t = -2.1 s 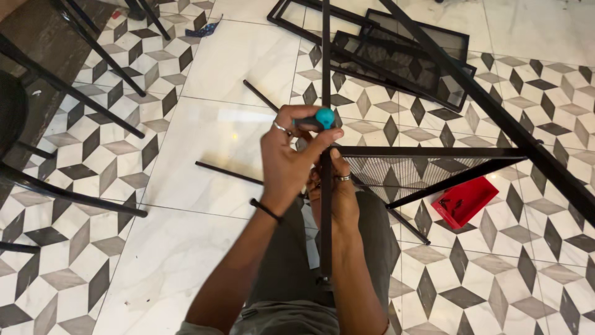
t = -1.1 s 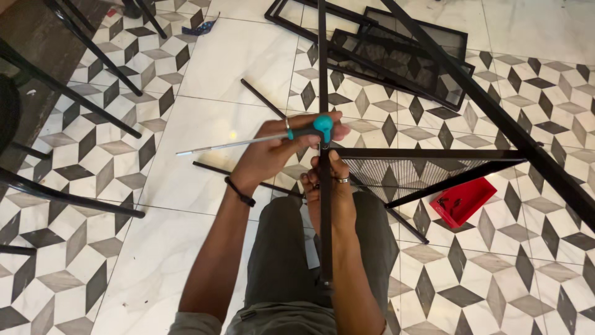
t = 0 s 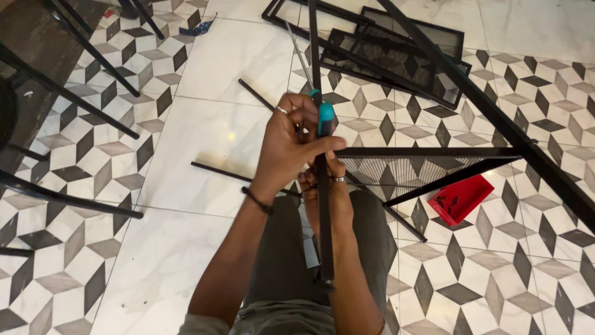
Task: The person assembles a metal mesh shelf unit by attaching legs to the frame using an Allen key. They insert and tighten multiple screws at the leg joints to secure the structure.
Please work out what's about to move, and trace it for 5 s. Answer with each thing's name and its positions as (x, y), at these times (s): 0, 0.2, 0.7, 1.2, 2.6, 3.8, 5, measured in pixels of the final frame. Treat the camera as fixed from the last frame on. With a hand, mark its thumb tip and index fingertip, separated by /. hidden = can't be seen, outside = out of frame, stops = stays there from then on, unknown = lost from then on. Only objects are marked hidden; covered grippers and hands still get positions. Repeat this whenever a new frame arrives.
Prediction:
teal and black T-handle Allen key: (322, 108) (321, 110) (311, 118) (341, 130) (331, 138) (331, 107) (311, 100)
black mesh shelf frame with legs: (396, 171) (397, 172) (395, 170) (397, 170) (397, 170) (380, 163) (378, 172)
left hand: (337, 143)/(314, 113) (317, 131)/(328, 107) (323, 138)/(324, 127) (341, 142)/(326, 118) (338, 139)/(313, 119) (330, 137)/(320, 119) (316, 125)/(330, 110)
right hand: (333, 154)/(319, 158) (337, 154)/(322, 158) (336, 156)/(319, 161) (333, 156)/(319, 162) (334, 155)/(320, 157) (320, 142)/(314, 146) (328, 138)/(318, 140)

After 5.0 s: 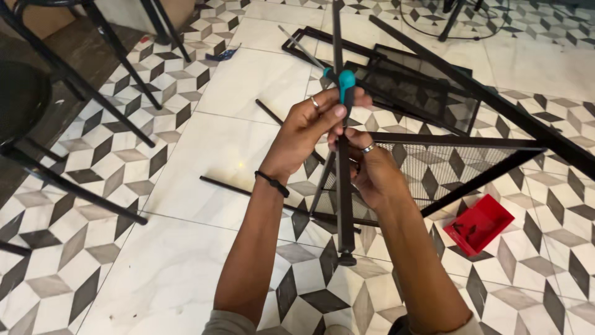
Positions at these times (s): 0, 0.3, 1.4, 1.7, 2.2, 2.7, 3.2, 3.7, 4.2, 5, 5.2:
teal and black T-handle Allen key: (340, 80) (336, 85) (369, 90) (370, 90) (366, 86) (328, 95) (354, 105) (367, 86) (371, 87) (336, 99) (339, 92)
left hand: (344, 108)/(359, 94) (349, 113)/(352, 99) (353, 108)/(349, 98) (354, 116)/(340, 106) (341, 111)/(357, 98) (352, 114)/(349, 97) (348, 117)/(346, 75) (357, 112)/(354, 94) (359, 106)/(355, 93) (357, 105)/(361, 80) (338, 100)/(344, 75)
right hand: (353, 132)/(340, 136) (353, 132)/(340, 141) (350, 129)/(341, 135) (346, 131)/(337, 135) (346, 136)/(338, 141) (347, 133)/(339, 144) (349, 131)/(339, 142) (348, 130)/(340, 142) (348, 132)/(339, 138) (349, 128)/(352, 136) (354, 128)/(355, 136)

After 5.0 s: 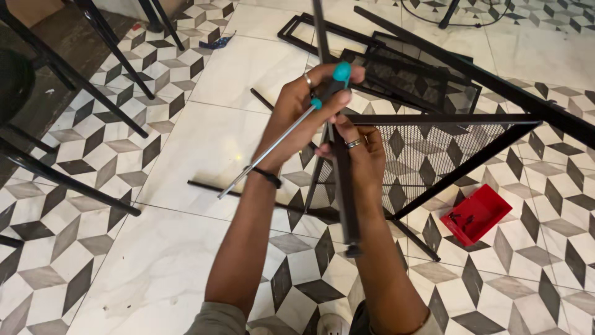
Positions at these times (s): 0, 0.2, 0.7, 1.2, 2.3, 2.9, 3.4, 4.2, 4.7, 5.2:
teal and black T-handle Allen key: (329, 87) (333, 81) (364, 65) (325, 77) (360, 61) (301, 84) (293, 112) (322, 145) (278, 162) (288, 235)
black mesh shelf frame with legs: (403, 161) (403, 161) (402, 159) (404, 159) (398, 157) (400, 158) (397, 160) (406, 156) (413, 149) (416, 140)
left hand: (350, 94)/(356, 68) (332, 88)/(339, 62) (354, 88)/(349, 59) (359, 92)/(321, 61) (358, 90)/(357, 73) (342, 87)/(346, 73) (325, 112)/(340, 90) (353, 146)/(361, 91) (288, 155)/(280, 154) (286, 237)/(292, 218)
right hand: (344, 119)/(347, 128) (348, 118)/(350, 128) (348, 121)/(349, 126) (346, 120)/(350, 127) (347, 122)/(346, 127) (347, 124)/(347, 128) (352, 124)/(353, 126) (374, 118)/(364, 122) (384, 112)/(377, 116) (397, 109)/(388, 115)

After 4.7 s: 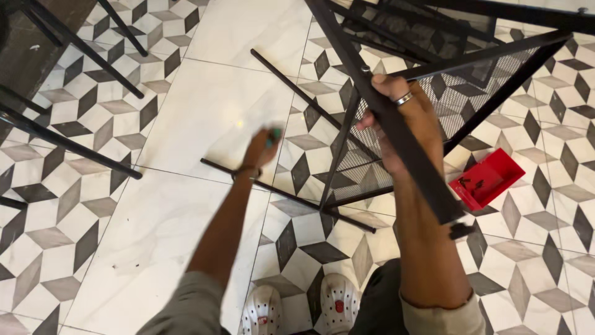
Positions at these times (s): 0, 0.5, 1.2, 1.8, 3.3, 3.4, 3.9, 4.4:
teal and black T-handle Allen key: (273, 138) (287, 214) (271, 81) (313, 76) (301, 87) (303, 89) (311, 99) (314, 114)
black mesh shelf frame with legs: (418, 123) (422, 112) (404, 108) (408, 107) (409, 109) (408, 108) (407, 113) (401, 114)
left hand: (284, 131)/(275, 129) (284, 216)/(290, 196) (290, 59)/(289, 28) (337, 52)/(336, 10) (328, 59)/(339, 19) (330, 59)/(342, 23) (318, 71)/(346, 40) (324, 88)/(358, 63)
right hand: (386, 79)/(378, 85) (401, 76)/(391, 83) (360, 24)/(349, 37) (368, 22)/(349, 41) (328, 69)/(337, 66) (326, 76)/(338, 69) (331, 67)/(341, 72) (340, 89)/(349, 89)

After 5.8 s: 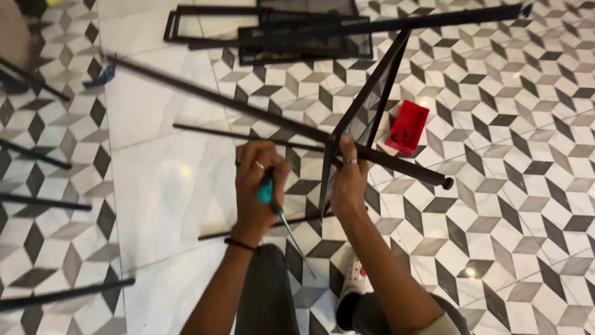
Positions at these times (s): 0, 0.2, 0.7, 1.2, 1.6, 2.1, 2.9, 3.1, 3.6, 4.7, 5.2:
teal and black T-handle Allen key: (270, 196) (280, 195) (293, 157) (295, 173) (282, 181) (290, 153) (326, 128) (329, 132) (293, 114) (312, 45) (333, 52)
black mesh shelf frame with legs: (358, 126) (361, 127) (365, 127) (365, 128) (366, 130) (366, 134) (372, 131) (372, 132) (370, 129) stops
left hand: (293, 159)/(283, 159) (309, 160)/(297, 162) (335, 144)/(325, 138) (328, 153)/(317, 146) (314, 167)/(318, 161) (326, 156)/(314, 130) (355, 141)/(349, 120) (358, 139)/(356, 110) (300, 96)/(306, 85) (298, 25)/(291, 1) (303, 53)/(324, 35)
right hand: (349, 140)/(342, 141) (353, 142)/(345, 146) (354, 149)/(350, 153) (354, 146)/(350, 144) stops

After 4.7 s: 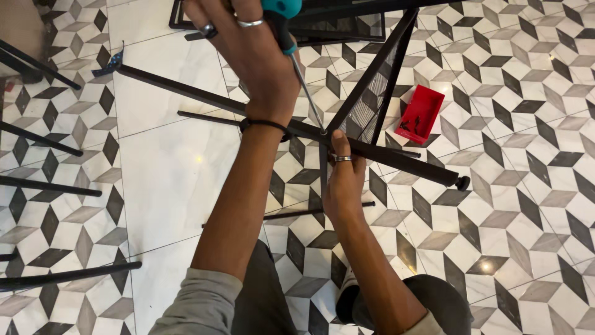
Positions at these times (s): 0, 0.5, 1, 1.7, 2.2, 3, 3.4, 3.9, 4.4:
teal and black T-handle Allen key: (284, 23) (300, 29) (286, 26) (304, 34) (256, 52) (293, 40) (297, 42) (324, 40) (294, 36)
left hand: (269, 1)/outside (272, 31)/(283, 10) (299, 63)/(222, 23) (324, 109)/(328, 97) (316, 100)/(308, 68) (321, 97)/(331, 100) (326, 98)/(334, 107) (339, 101)/(349, 106) (345, 99)/(289, 5)
right hand: (341, 134)/(341, 133) (340, 135)/(340, 132) (340, 134)/(340, 132) (341, 135)/(336, 144) (340, 134)/(336, 140) (342, 136)/(336, 142) (346, 134)/(342, 144) (344, 133)/(340, 133) (345, 135)/(344, 134)

